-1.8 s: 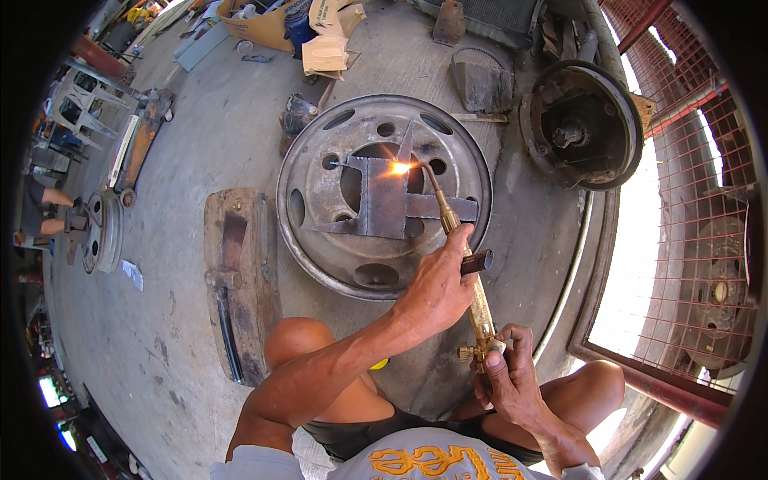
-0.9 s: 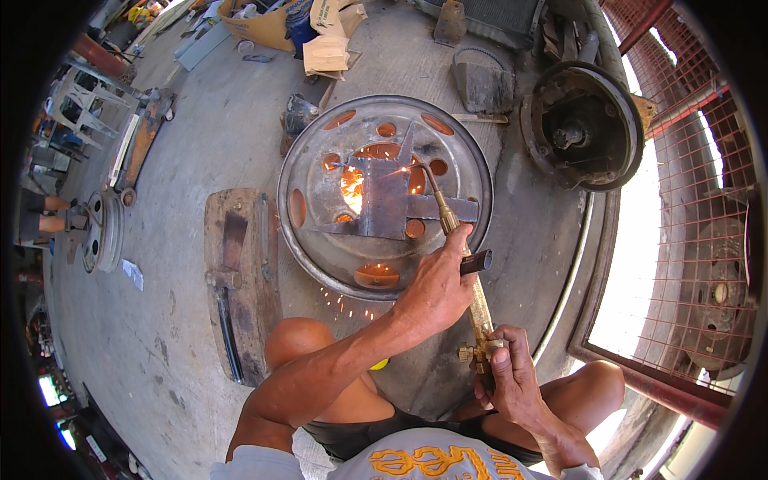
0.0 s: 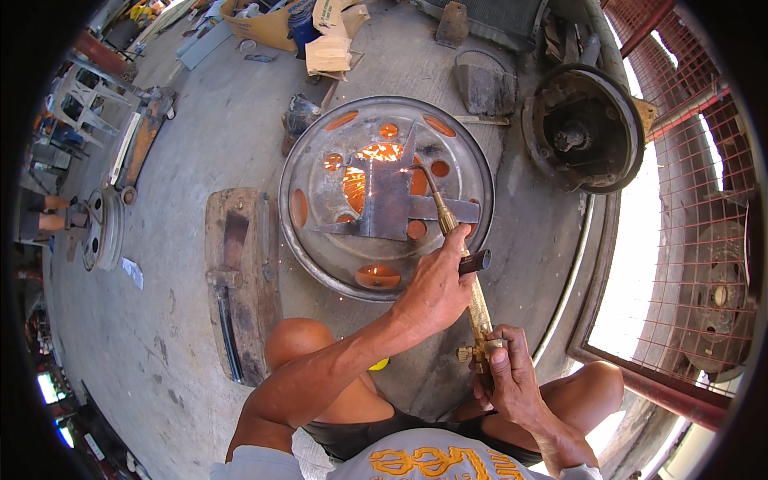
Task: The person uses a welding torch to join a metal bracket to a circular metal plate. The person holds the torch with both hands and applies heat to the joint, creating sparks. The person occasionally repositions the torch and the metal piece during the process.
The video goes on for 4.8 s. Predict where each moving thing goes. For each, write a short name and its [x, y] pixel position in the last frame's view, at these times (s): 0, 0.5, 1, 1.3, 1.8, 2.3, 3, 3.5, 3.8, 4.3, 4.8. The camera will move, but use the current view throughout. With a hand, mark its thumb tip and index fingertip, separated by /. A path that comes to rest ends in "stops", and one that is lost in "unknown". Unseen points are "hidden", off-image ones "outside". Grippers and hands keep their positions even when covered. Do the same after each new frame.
right hand: [494, 349]/[486, 340] [484, 353]/[492, 340] [480, 356]/[496, 339] [482, 354]/[494, 342] [482, 354]/[492, 341] [483, 353]/[492, 341] [483, 353]/[492, 340] [485, 352]/[492, 340] [487, 351]/[490, 340] [492, 347]/[484, 339] [492, 347]/[482, 338]

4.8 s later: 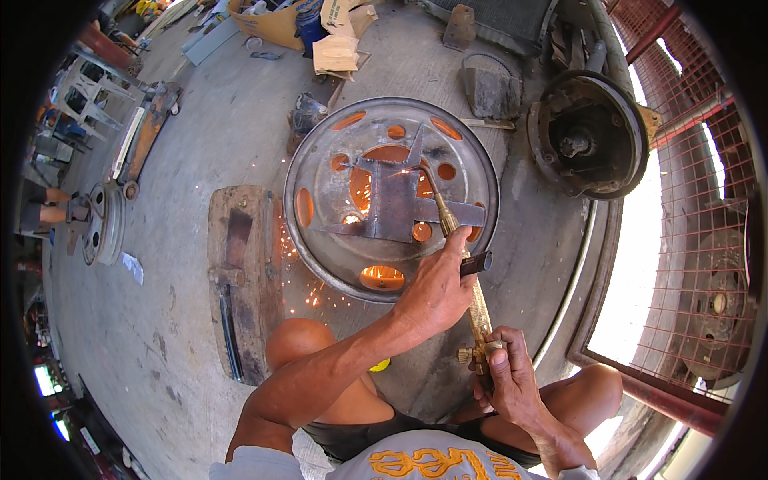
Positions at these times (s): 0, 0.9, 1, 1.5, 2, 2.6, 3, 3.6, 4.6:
right hand: [495, 350]/[485, 342] [490, 350]/[483, 340] [489, 351]/[484, 340] stops

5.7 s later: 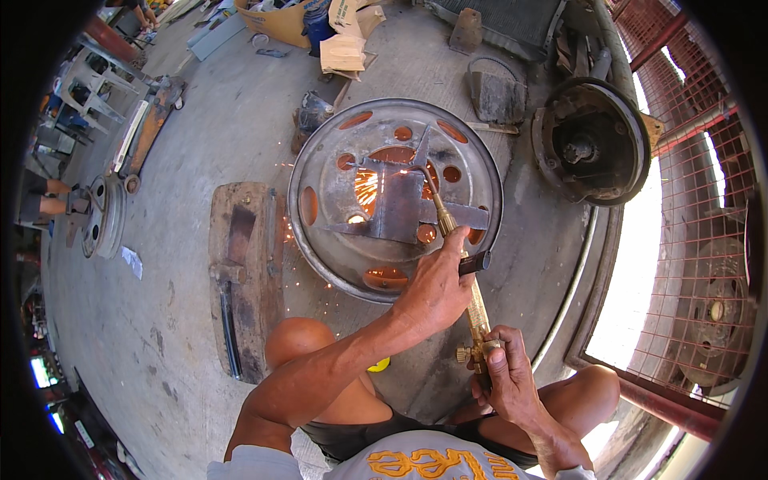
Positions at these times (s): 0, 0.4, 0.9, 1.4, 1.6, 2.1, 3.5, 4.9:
right hand: [492, 349]/[484, 342] [493, 348]/[486, 341] [488, 346]/[493, 326] [482, 346]/[499, 323] [481, 348]/[495, 339] [473, 352]/[493, 341] [476, 352]/[488, 340] [483, 349]/[480, 341]

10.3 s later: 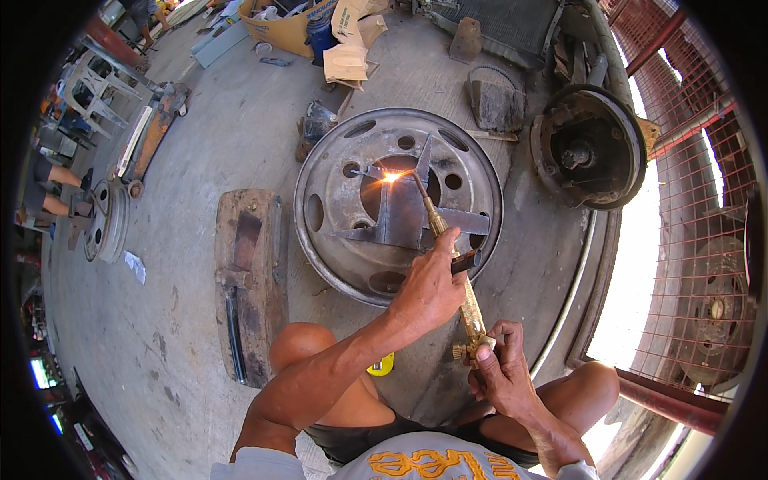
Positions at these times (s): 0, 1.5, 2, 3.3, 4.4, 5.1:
brass gas torch: [464, 281] [463, 281] [462, 280] [483, 284] [548, 258] [539, 258]
black lighter: [466, 262] [464, 262] [464, 260] [482, 270] [523, 350] [521, 347]
left hand: [461, 269]/[451, 229] [459, 270]/[449, 229] [458, 268]/[447, 228] [475, 270]/[481, 236] [543, 319]/[564, 293] [537, 319]/[555, 295]
right hand: [478, 346]/[488, 340] [483, 342]/[480, 337] [482, 342]/[478, 337] [491, 350]/[504, 339] [502, 254]/[509, 222] [472, 242]/[480, 219]

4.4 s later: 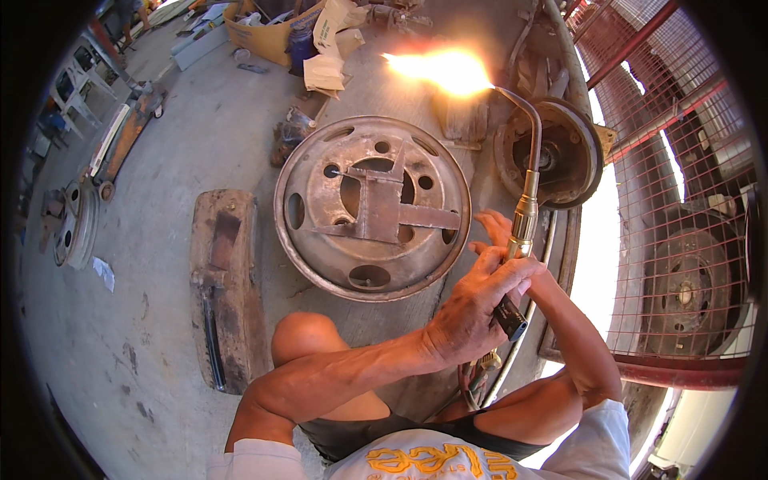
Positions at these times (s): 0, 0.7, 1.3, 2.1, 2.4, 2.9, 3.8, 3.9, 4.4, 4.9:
brass gas torch: [522, 234] [514, 235] [509, 236] [505, 231] [499, 231] [479, 226] [498, 235] [500, 237] [506, 248] [511, 251]
flat steel bracket: [382, 209] [380, 211] [376, 214] [383, 210] [388, 201] [384, 198] [391, 223] [389, 224] [388, 230] [383, 228]
black lighter: [509, 317] [506, 316] [502, 313] [498, 309] [494, 312] [478, 306] [495, 313] [497, 315] [501, 322] [505, 328]
left hand: [522, 289]/[539, 262] [517, 290]/[531, 265] [511, 291]/[526, 263] [510, 288]/[526, 262] [503, 287]/[519, 265] [492, 281]/[504, 260] [503, 291]/[520, 266] [504, 293]/[521, 268] [503, 306]/[522, 280] [513, 308]/[529, 285]
right hand: [473, 247]/[478, 218] [443, 239]/[450, 219] [435, 258]/[446, 235] [452, 236]/[451, 212] [457, 211]/[454, 195] [449, 185]/[445, 177] [456, 245]/[455, 223] [454, 250]/[458, 227] [426, 282]/[441, 265] [398, 292]/[396, 283]

